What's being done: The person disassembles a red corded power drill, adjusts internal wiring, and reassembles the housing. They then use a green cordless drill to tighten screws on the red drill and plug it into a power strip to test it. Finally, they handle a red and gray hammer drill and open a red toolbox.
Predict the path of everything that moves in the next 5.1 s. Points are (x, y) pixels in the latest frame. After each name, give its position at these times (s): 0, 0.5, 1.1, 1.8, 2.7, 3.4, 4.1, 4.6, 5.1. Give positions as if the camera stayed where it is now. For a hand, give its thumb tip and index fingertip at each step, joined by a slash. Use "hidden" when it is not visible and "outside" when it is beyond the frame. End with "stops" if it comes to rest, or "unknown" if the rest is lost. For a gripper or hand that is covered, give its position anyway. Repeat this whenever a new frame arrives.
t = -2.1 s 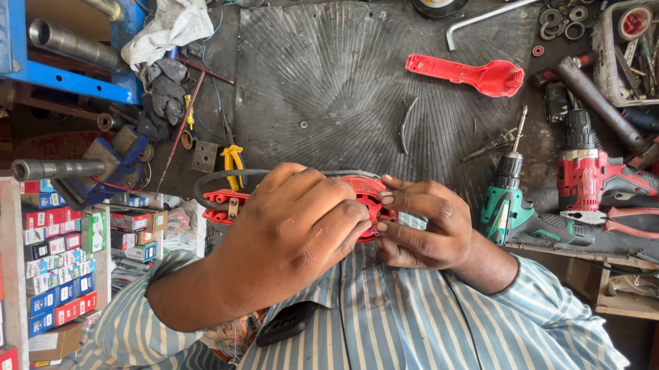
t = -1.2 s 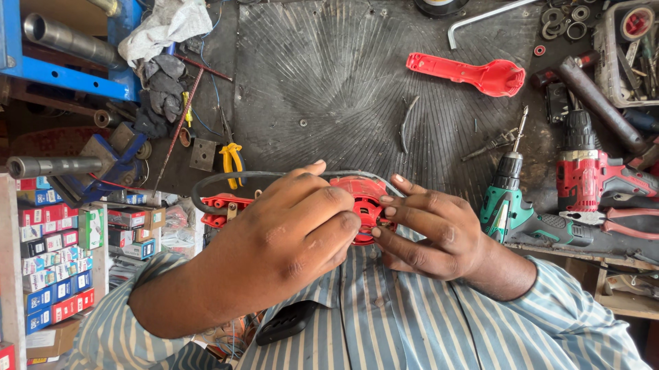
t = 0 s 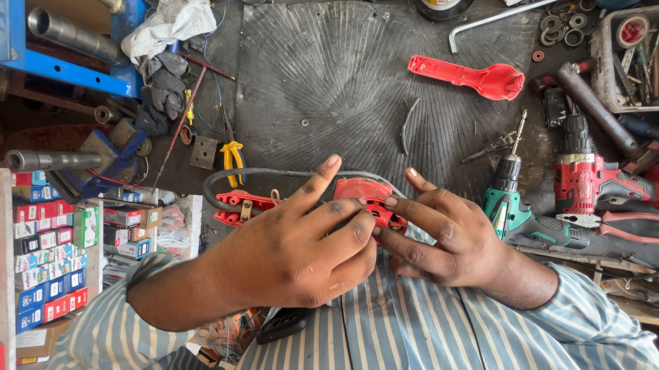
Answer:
red corded power drill: (340, 202) (345, 154) (338, 166) (325, 157) (291, 187) (315, 180) (320, 169) (315, 174) (336, 165)
small yellow screwdriver: (188, 106) (188, 106) (188, 106) (188, 106) (188, 106) hidden hidden (190, 96) (217, 108)
left hand: (362, 261)/(356, 245) (351, 223)/(358, 175) (354, 209)/(329, 167) (310, 190)/(230, 120) (288, 197)/(285, 150) (182, 126)/(164, 97) (199, 91)/(185, 98) (189, 85)/(177, 77) (232, 121)/(221, 96)
right hand: (383, 270)/(378, 230) (384, 209)/(385, 182) (408, 222)/(377, 150) (343, 209)/(340, 140) (305, 229)/(322, 166) (332, 217)/(328, 166) (342, 204)/(336, 153) (328, 215)/(343, 169) (362, 198)/(360, 163)

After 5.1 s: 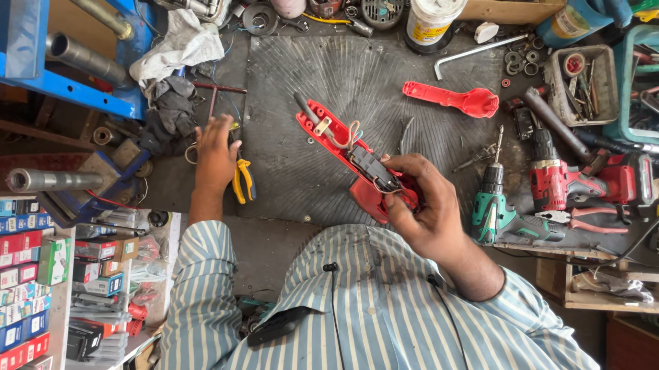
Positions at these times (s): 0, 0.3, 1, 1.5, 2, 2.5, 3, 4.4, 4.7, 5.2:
red corded power drill: (369, 166) (382, 160) (392, 167) (385, 169) (385, 173) (385, 177) (377, 182) (382, 177) (378, 176) (373, 176)
left hand: (240, 140)/(232, 116) (331, 185)/(334, 181) (414, 220)/(411, 205) (410, 205)/(344, 160) (397, 213)/(343, 145) (399, 211)/(372, 146) (391, 213)/(363, 156) (412, 229)/(409, 217) (411, 232)/(422, 217) (409, 228)/(406, 218)
right hand: (393, 194)/(391, 163) (397, 192)/(424, 155) (437, 214)/(430, 161) (427, 217)/(423, 166) (425, 225)/(417, 197) (426, 229)/(417, 199) (418, 232)/(410, 206) (412, 235)/(420, 212) (412, 235)/(420, 208) (407, 240)/(416, 213)

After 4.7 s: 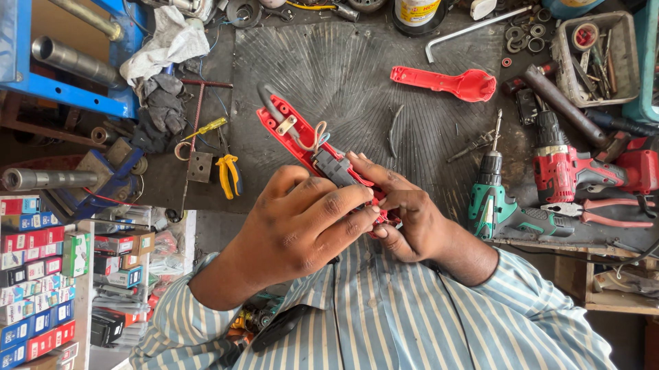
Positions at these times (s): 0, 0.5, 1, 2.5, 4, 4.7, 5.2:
red corded power drill: (333, 168) (327, 168) (316, 168) (311, 184) (330, 185) (335, 176) (339, 166)
left hand: (362, 227)/(372, 210) (365, 223)/(360, 212) (355, 215)/(349, 206) (342, 232)/(333, 221) (350, 249)/(344, 233) (352, 239)/(348, 223) (349, 228)/(343, 217)
right hand: (376, 231)/(384, 201) (368, 236)/(378, 207) (361, 235)/(373, 213) (357, 247)/(359, 230) (364, 242)/(375, 225) (377, 221)/(371, 188) (376, 214)/(361, 168)

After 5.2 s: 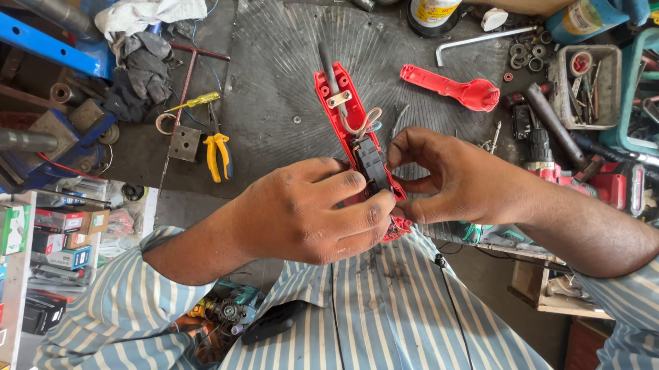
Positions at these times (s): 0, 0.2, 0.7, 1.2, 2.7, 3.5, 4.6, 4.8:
red corded power drill: (369, 161) (366, 159) (360, 159) (357, 161) (356, 159) (349, 159) (301, 212) (293, 215)
left hand: (379, 227)/(377, 215) (374, 225)/(371, 212) (370, 230)/(364, 212) (356, 220)/(359, 211) (349, 185)/(318, 99) (329, 182)/(327, 154) (253, 224)/(249, 208) (259, 223)/(276, 189)
right hand: (399, 214)/(384, 165) (397, 215)/(382, 164) (387, 217)/(379, 164) (390, 209)/(388, 162) (380, 189)/(384, 153) (365, 191)/(358, 143) (329, 220)/(315, 207) (321, 216)/(307, 210)

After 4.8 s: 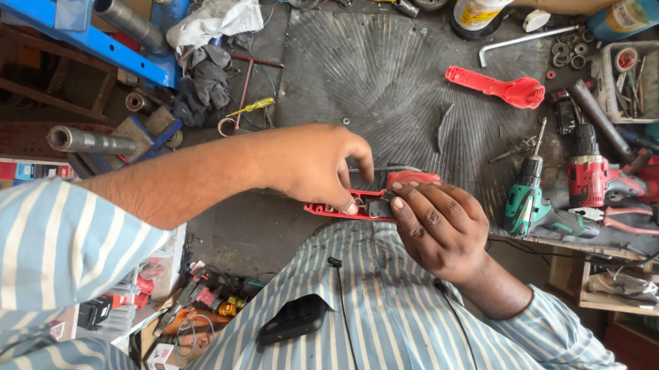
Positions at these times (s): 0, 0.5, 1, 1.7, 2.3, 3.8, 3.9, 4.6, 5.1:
red corded power drill: (378, 203) (401, 208) (406, 210) (501, 213) (526, 205) (495, 194) (490, 195) (529, 192) (525, 190)
red and black drill handle cover: (497, 87) (497, 87) (497, 87) (497, 87) (493, 85) (555, 179) (561, 179) (550, 177) (555, 175)
left hand: (348, 211)/(359, 181) (375, 185)/(395, 174) (373, 235)/(375, 183) (434, 206)/(450, 167) (515, 110)/(563, 63) (497, 204)/(499, 137) (505, 219)/(534, 152) (529, 202)/(545, 154) (546, 199)/(555, 151)
right hand: (401, 205)/(395, 198) (397, 236)/(400, 185) (390, 226)/(408, 197) (413, 208)/(474, 165) (442, 225)/(495, 172) (438, 208)/(471, 147) (435, 207)/(464, 153) (434, 200)/(444, 164) (429, 201)/(432, 172)

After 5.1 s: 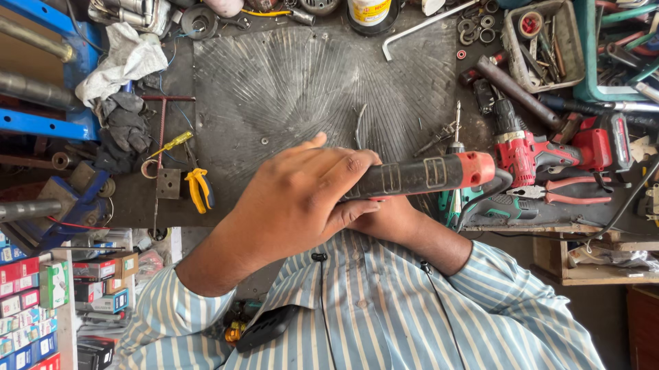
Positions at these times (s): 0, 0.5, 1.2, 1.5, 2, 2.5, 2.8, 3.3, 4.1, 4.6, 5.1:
red corded power drill: (396, 192) (391, 195) (392, 150) (400, 148) (391, 149) (391, 170) (378, 174) (389, 184) (406, 170) (394, 159) (391, 152)
red and black drill handle cover: (396, 178) (381, 186) (415, 115) (417, 123) (425, 122) (423, 153) (419, 151) (433, 169) (428, 148) (426, 122) (398, 114)
left hand: (380, 208)/(375, 157) (390, 240)/(374, 153) (382, 186)/(359, 126) (406, 183)/(381, 116) (417, 168)/(390, 106) (417, 190)/(396, 126) (405, 193)/(389, 133) (407, 207)/(395, 146) (392, 201)/(382, 162) (395, 163)/(357, 73) (346, 179)/(335, 125)
right hand: (330, 214)/(326, 184) (404, 224)/(390, 122) (454, 98)/(420, 106) (420, 194)/(435, 151) (405, 161)/(380, 125) (420, 184)/(395, 157) (395, 194)/(366, 159) (413, 201)/(383, 159) (485, 240)/(562, 69) (402, 120)/(411, 99) (386, 118)/(389, 86)

